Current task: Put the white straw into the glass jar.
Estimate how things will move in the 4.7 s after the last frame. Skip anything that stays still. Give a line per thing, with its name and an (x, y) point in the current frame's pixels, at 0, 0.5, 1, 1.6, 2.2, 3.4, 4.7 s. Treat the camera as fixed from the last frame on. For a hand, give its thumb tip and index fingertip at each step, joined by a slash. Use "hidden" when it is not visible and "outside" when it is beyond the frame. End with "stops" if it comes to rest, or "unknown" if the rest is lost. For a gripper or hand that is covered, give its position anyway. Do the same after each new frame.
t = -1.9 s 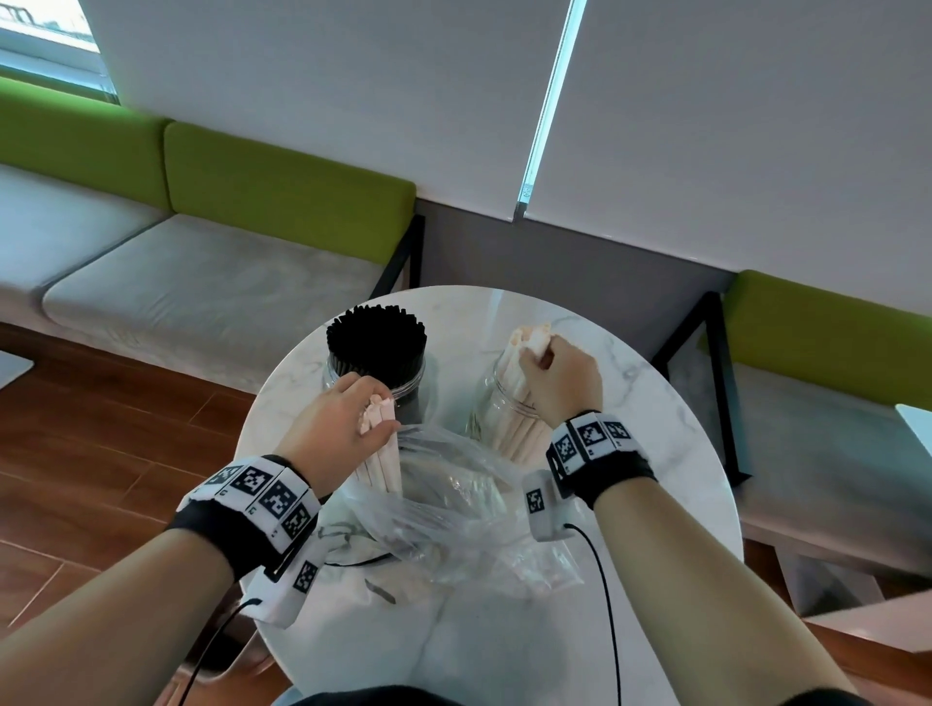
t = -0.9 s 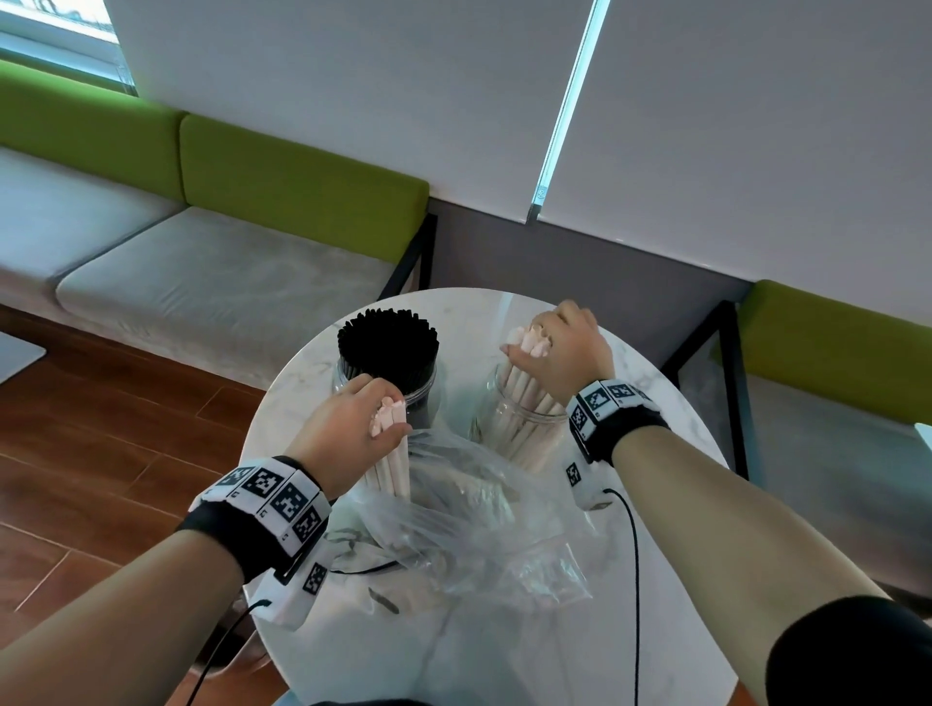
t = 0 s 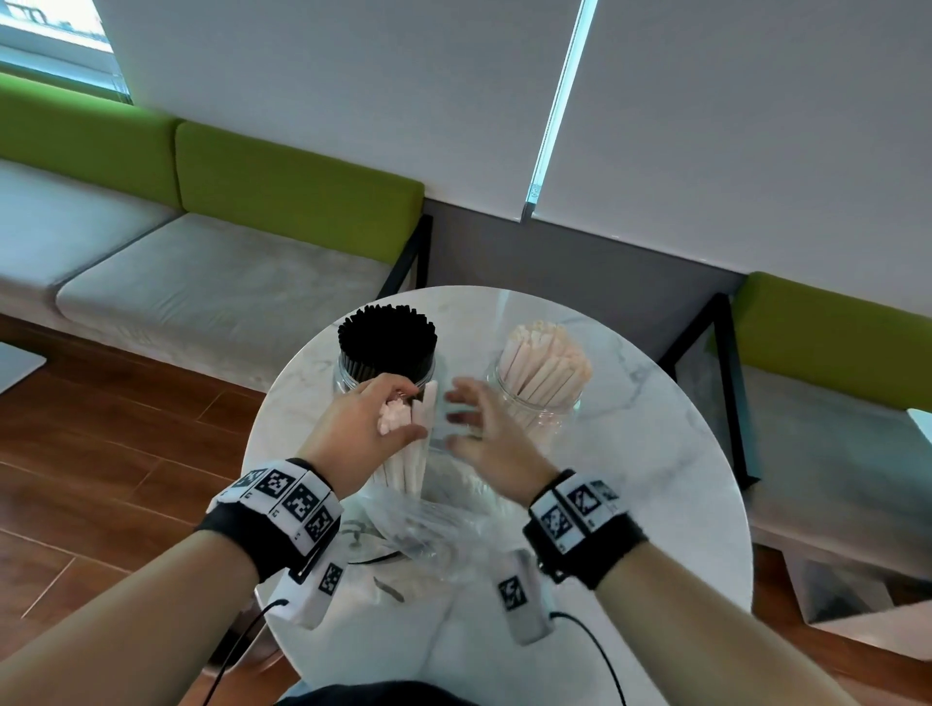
bunch of white wrapped straws: (406, 437) (392, 454) (388, 453) (396, 450) (388, 446) stops
bunch of white wrapped straws: hidden hidden (450, 445) (613, 317) (551, 379) hidden hidden
left hand: (425, 428)/(416, 391) (400, 450)/(405, 413) (401, 422)/(403, 421) (410, 417)/(413, 412) (398, 416)/(401, 410) stops
right hand: (442, 437)/(447, 385) (402, 473)/(422, 411) (445, 429)/(435, 424) (635, 268)/(635, 258) (598, 381)/(599, 367) (539, 362)/(551, 327) (512, 362)/(515, 306)

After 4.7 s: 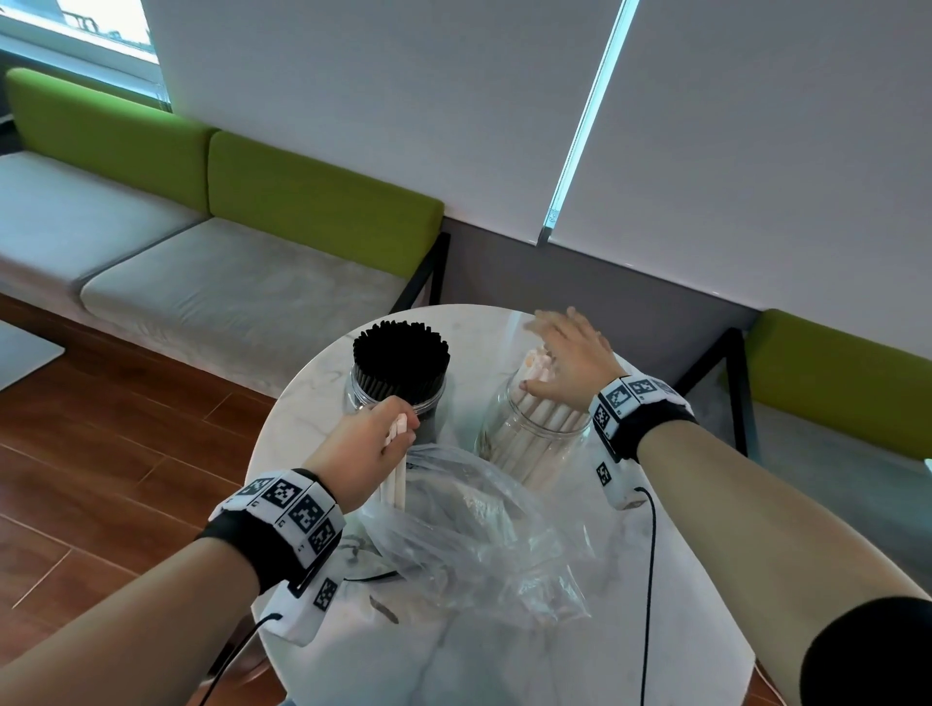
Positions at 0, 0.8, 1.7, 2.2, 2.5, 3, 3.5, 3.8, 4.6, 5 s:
bunch of white wrapped straws: (396, 460) (392, 458) (411, 458) (502, 479) (627, 391) (607, 348) (556, 385) (555, 379) hidden hidden
clear plastic bag: (478, 531) (478, 531) (478, 531) (431, 529) (473, 535) (520, 522) stops
left hand: (411, 430)/(415, 424) (406, 428)/(411, 424) (383, 423)/(392, 401) (379, 505)/(377, 481) (395, 486)/(393, 460) (537, 436)/(504, 352) (508, 417)/(506, 351) (535, 408)/(525, 354) (534, 397)/(524, 343) (539, 409)/(521, 342)
right hand: (522, 386)/(528, 330) (516, 373)/(530, 331) (381, 482)/(387, 468) (467, 490)/(478, 493) (600, 366)/(613, 366) (572, 337)/(583, 337) (538, 419)/(598, 373) (533, 412)/(577, 361) (553, 396)/(572, 343) (549, 390)/(584, 336)

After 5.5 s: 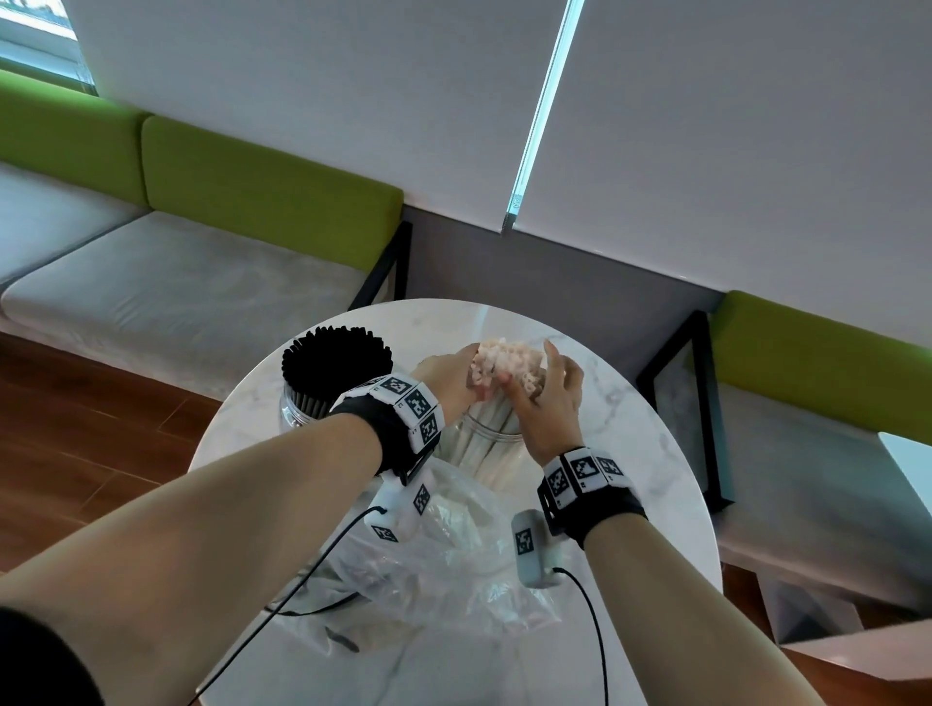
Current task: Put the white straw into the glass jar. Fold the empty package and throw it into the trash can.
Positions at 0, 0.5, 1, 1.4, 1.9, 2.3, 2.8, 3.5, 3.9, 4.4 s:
clear plastic bag: (454, 556) (454, 556) (454, 556) (454, 556) (454, 556) (412, 568) (428, 586) (454, 568) (477, 495) (506, 370)
left hand: (494, 390)/(484, 365) (470, 381)/(468, 354) (480, 358)/(468, 357) (479, 366)/(470, 362) (432, 424)/(443, 410) (315, 493)/(306, 473) (308, 488)/(291, 493) (402, 585)/(397, 504) (327, 420)/(334, 452) (338, 409)/(295, 335)
right hand: (503, 374)/(546, 342) (510, 393)/(529, 352) (505, 404)/(528, 357) (501, 397)/(532, 355) (542, 453)/(537, 437) (531, 558)/(518, 538) (586, 526)/(574, 514) (498, 445)/(509, 459) (591, 424)/(599, 391) (568, 442)/(547, 453)

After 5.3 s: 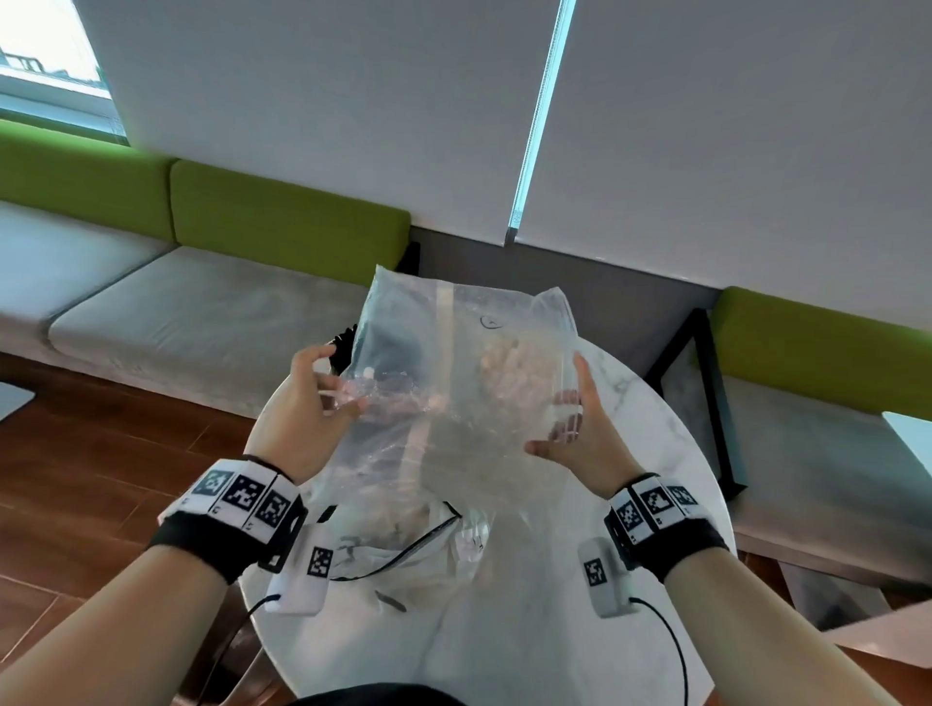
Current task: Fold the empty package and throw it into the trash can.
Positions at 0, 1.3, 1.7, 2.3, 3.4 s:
clear plastic bag: (459, 386) (511, 363) (512, 390) (525, 368) (486, 351)
left hand: (366, 401)/(338, 353) (485, 355)/(505, 358) (492, 436)/(504, 355) (490, 405)/(472, 359) (506, 385)/(471, 344)
right hand: (527, 448)/(574, 356) (465, 437)/(529, 321) (504, 423)/(502, 383) (525, 416)/(536, 396) (489, 385)/(515, 383)

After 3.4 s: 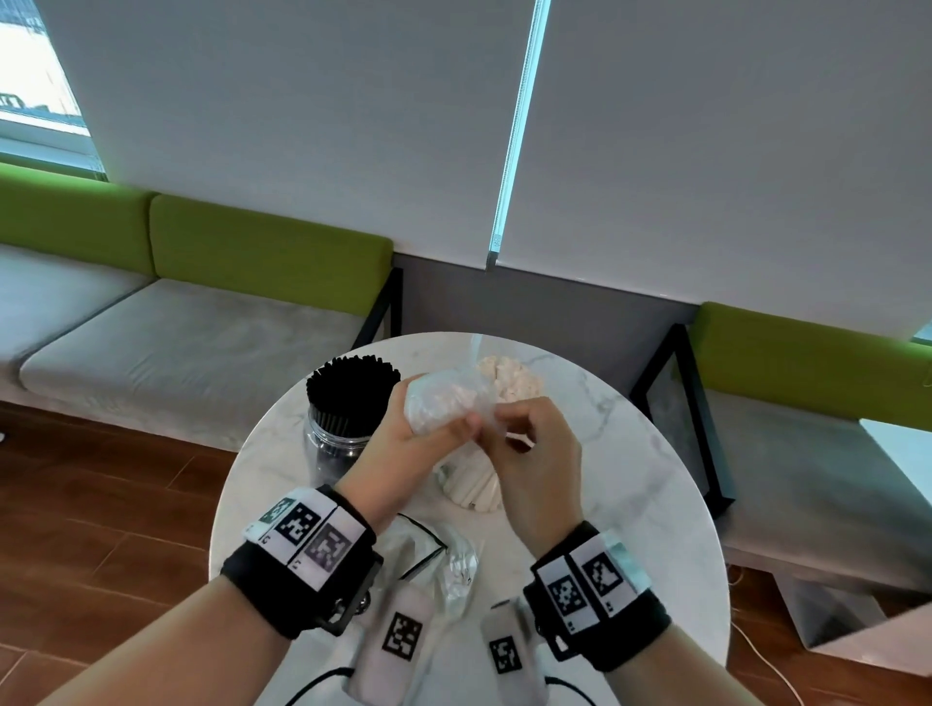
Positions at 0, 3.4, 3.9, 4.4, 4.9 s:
frosted bag with black zipper: (430, 568) (430, 568) (398, 581) (440, 601) (428, 550)

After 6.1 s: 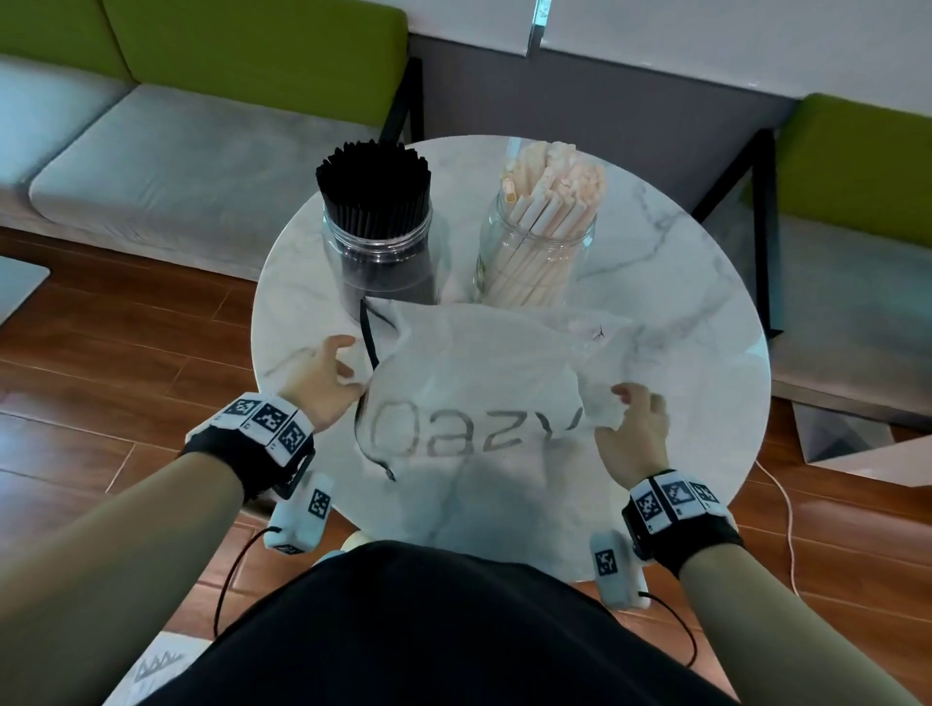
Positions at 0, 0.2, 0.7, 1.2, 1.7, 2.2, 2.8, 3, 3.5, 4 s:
frosted bag with black zipper: (473, 415) (474, 415) (481, 402) (477, 429) (475, 435) (489, 419) (457, 430) (443, 417) (464, 338) (474, 348)
left hand: (363, 383)/(352, 346) (378, 356)/(370, 313) (382, 344)/(371, 338) (494, 364)/(489, 327) (533, 334)/(496, 346) (493, 324)/(484, 275) (410, 477)/(395, 374) (434, 431)/(390, 362) (493, 350)/(460, 318) (486, 375)/(469, 335)
right hand: (609, 433)/(612, 393) (587, 394)/(599, 345) (578, 358)/(588, 337) (554, 391)/(575, 379) (531, 480)/(542, 433) (572, 452)/(615, 358) (517, 397)/(512, 368) (522, 385)/(517, 374) (470, 376)/(471, 351) (507, 350)/(521, 341)

